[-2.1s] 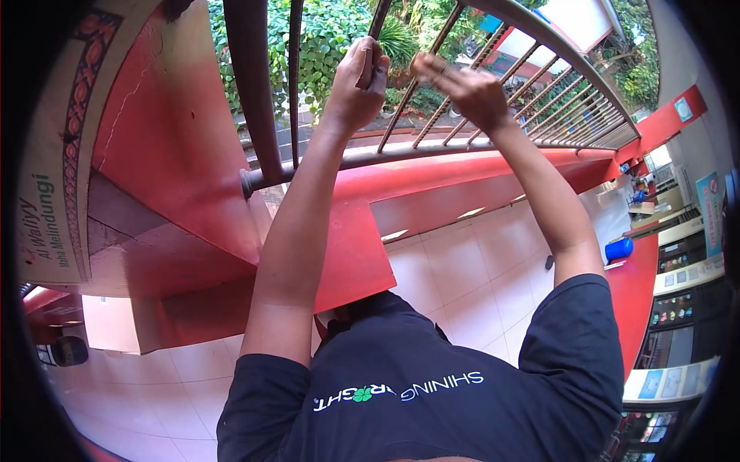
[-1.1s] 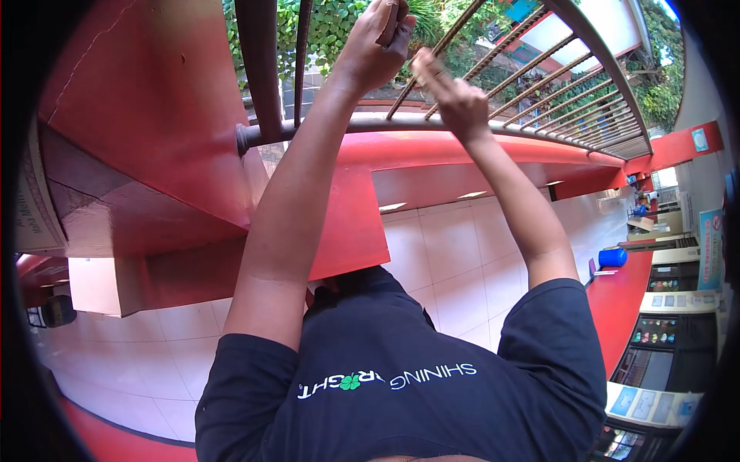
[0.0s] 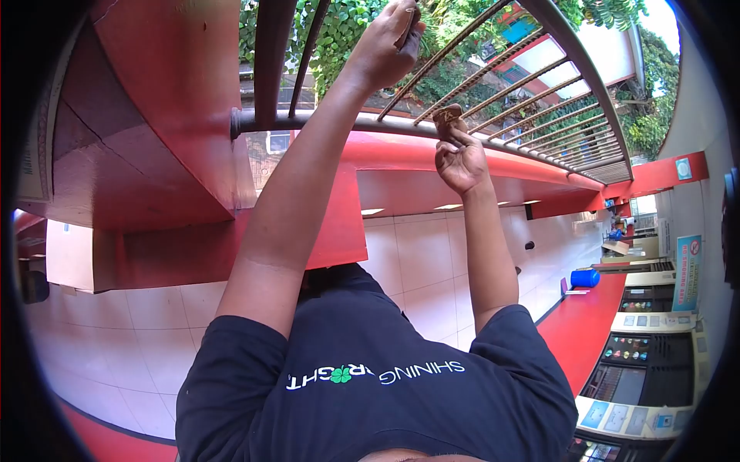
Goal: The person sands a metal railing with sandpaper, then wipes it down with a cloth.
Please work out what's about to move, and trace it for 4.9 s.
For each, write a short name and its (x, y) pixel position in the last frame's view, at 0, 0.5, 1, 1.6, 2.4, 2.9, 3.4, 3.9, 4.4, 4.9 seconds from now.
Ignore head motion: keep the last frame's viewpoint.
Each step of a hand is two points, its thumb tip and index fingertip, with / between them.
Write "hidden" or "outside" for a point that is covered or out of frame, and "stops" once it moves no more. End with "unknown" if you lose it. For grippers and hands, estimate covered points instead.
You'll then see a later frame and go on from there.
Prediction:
worn folded brown sandpaper: (446, 118) (442, 112) (454, 91) (424, 70) (470, 22) (461, 28) (463, 19) (467, 38) (419, 152) (492, 4)
left hand: (418, 20)/(415, 18) (417, 21)/(415, 18) (422, 24)/(413, 21) (423, 25)/(414, 21) (422, 27)/(414, 22) (415, 22)/(414, 18) (417, 23)/(414, 19) (415, 19)/(414, 16) (429, 24)/(413, 2) (429, 24)/(412, 0)
right hand: (453, 124)/(450, 111) (455, 114)/(446, 106) (459, 93)/(454, 89) (430, 74)/(422, 60) (469, 33)/(464, 18) (469, 42)/(461, 22) (481, 39)/(466, 6) (488, 48)/(479, 22) (431, 148)/(428, 140) (506, 34)/(480, 10)

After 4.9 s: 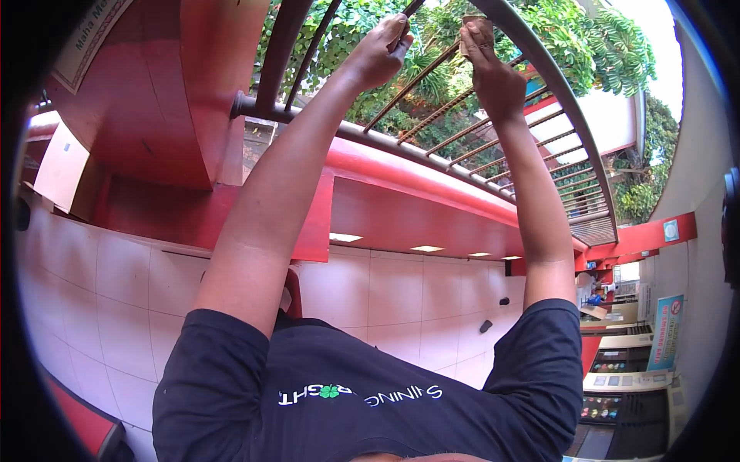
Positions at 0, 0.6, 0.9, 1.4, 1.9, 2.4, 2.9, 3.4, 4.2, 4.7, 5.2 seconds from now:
worn folded brown sandpaper: (474, 28) (465, 32) (472, 24) (456, 41) (377, 117) (360, 127) (391, 91) (396, 92) (363, 126) (375, 111) (417, 68)
left hand: (414, 38)/(406, 19) (410, 36)/(404, 27) (407, 39)/(404, 33) (408, 40)/(403, 35) (403, 36)/(405, 32) (396, 42)/(403, 19) (395, 39)/(402, 18) (394, 41)/(402, 20) (391, 41)/(404, 30) (393, 41)/(404, 20) (396, 40)/(408, 28)
right hand: (484, 56)/(463, 33) (477, 52)/(448, 33) (491, 49)/(465, 27) (476, 60)/(452, 46) (391, 130)/(379, 117) (372, 137)/(365, 120) (391, 112)/(389, 100) (395, 107)/(395, 91) (364, 137)/(367, 126) (384, 141)/(368, 114) (414, 93)/(410, 72)

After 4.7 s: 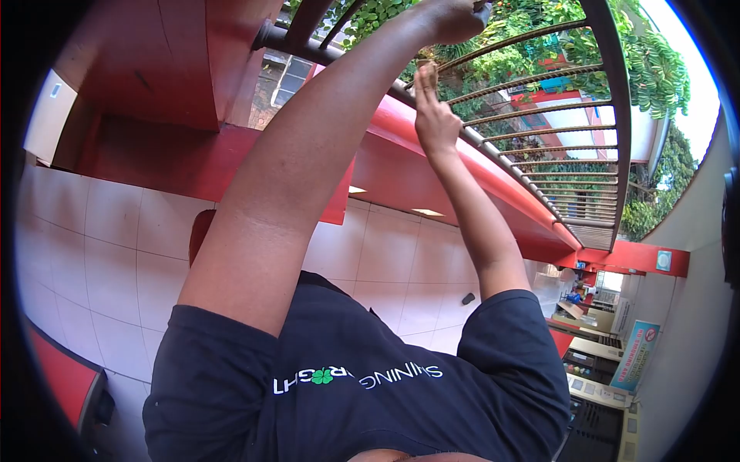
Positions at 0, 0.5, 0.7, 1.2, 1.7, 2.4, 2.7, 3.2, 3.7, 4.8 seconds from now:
worn folded brown sandpaper: (427, 69) (493, 38) (413, 84) (466, 51) (537, 24) (527, 27) (371, 151) (389, 237) (440, 149) (376, 73)
dark reddish-brown folded sandpaper: (481, 9) (481, 12) (482, 13) (480, 10) (481, 10) (479, 16) (485, 2) outside (418, 130) (466, 133)
left hand: (480, 2)/outside (483, 2)/outside (480, 1)/outside (481, 2)/outside (481, 3)/outside (486, 3)/outside (493, 5)/outside (493, 9)/(491, 6) (447, 116)/(454, 129) (384, 63)/(381, 68)
right hand: (430, 104)/(419, 70) (482, 63)/(483, 40) (407, 101)/(409, 79) (460, 66)/(460, 46) (545, 55)/(538, 12) (527, 62)/(530, 26) (381, 165)/(378, 142) (398, 238)/(393, 232) (458, 153)/(442, 137) (464, 128)/(460, 127)

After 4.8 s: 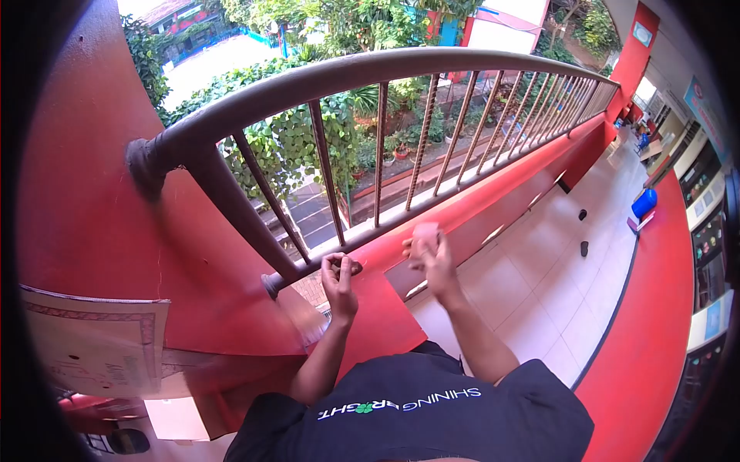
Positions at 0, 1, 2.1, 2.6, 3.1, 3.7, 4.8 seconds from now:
worn folded brown sandpaper: (346, 266) (333, 198) (332, 189) (329, 187) (329, 186) hidden hidden
dark reddish-brown folded sandpaper: (425, 237) (333, 59) (385, 47) (384, 36) (310, 55) (296, 55) (281, 65)
left hand: (343, 257)/(345, 258) (333, 175)/(334, 181) (343, 180)/(335, 186) (342, 182)/(335, 185) (343, 182)/(334, 185) (355, 187)/(347, 178) (338, 178)/(337, 181)
right hand: (421, 238)/(419, 237) (349, 87)/(337, 61) (410, 59)/(385, 47) (412, 63)/(382, 32) (352, 86)/(311, 58) (290, 107)/(263, 65) (303, 86)/(280, 61)

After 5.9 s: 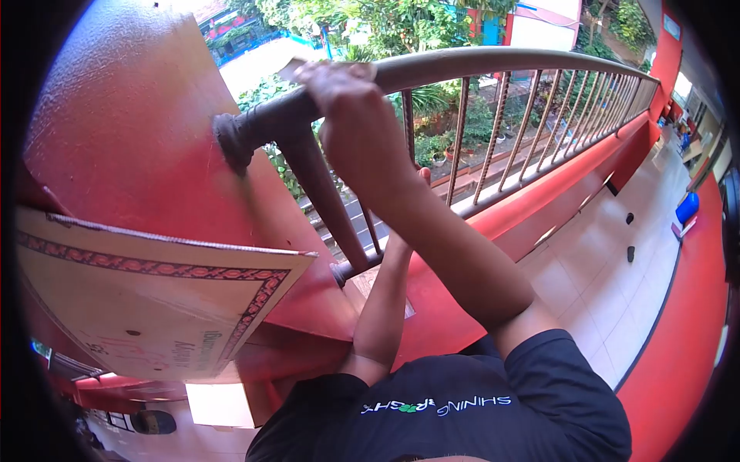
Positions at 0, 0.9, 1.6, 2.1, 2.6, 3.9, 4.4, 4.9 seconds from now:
dark reddish-brown folded sandpaper: (294, 70) (429, 36) (419, 49) (424, 51) (417, 54) (532, 64) (536, 67) (551, 68)
right hand: (324, 98)/(300, 74) (451, 76)/(425, 41) (468, 52)/(436, 39) (472, 58)/(431, 43) (407, 90)/(435, 66) (449, 91)/(441, 73) (487, 84)/(482, 67) (523, 81)/(525, 65)

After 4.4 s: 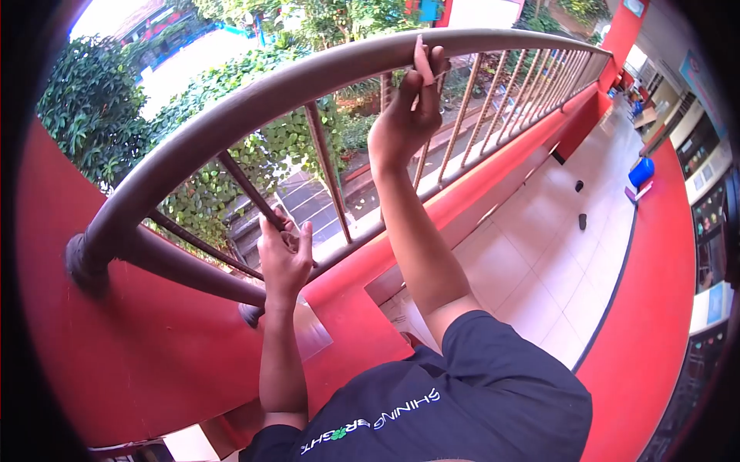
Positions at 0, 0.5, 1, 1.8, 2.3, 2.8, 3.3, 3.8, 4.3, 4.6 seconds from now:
worn folded brown sandpaper: (289, 234) (287, 231) (287, 226) (291, 228) (290, 227) (290, 227) (291, 227) (292, 228) (289, 226) (338, 257)
dark reddish-brown folded sandpaper: (424, 61) (465, 53) (460, 51) (435, 60) (458, 67) (468, 74) (461, 65) (462, 63) (461, 66) (493, 89)
left hand: (307, 223)/(284, 216) (305, 221)/(281, 213) (301, 217)/(278, 214) (303, 216)/(277, 214) (301, 216)/(279, 214) (299, 212)/(279, 212) (298, 212)/(279, 213) (300, 211)/(280, 215) (299, 217)/(278, 215) (344, 236)/(330, 231)
right hand: (343, 103)/(334, 79) (420, 76)/(422, 54) (444, 60)/(450, 44) (421, 74)/(411, 65) (453, 93)/(446, 78) (483, 62)/(470, 36) (471, 50)/(454, 35) (475, 52)/(463, 36) (465, 51)/(456, 40) (505, 90)/(493, 80)

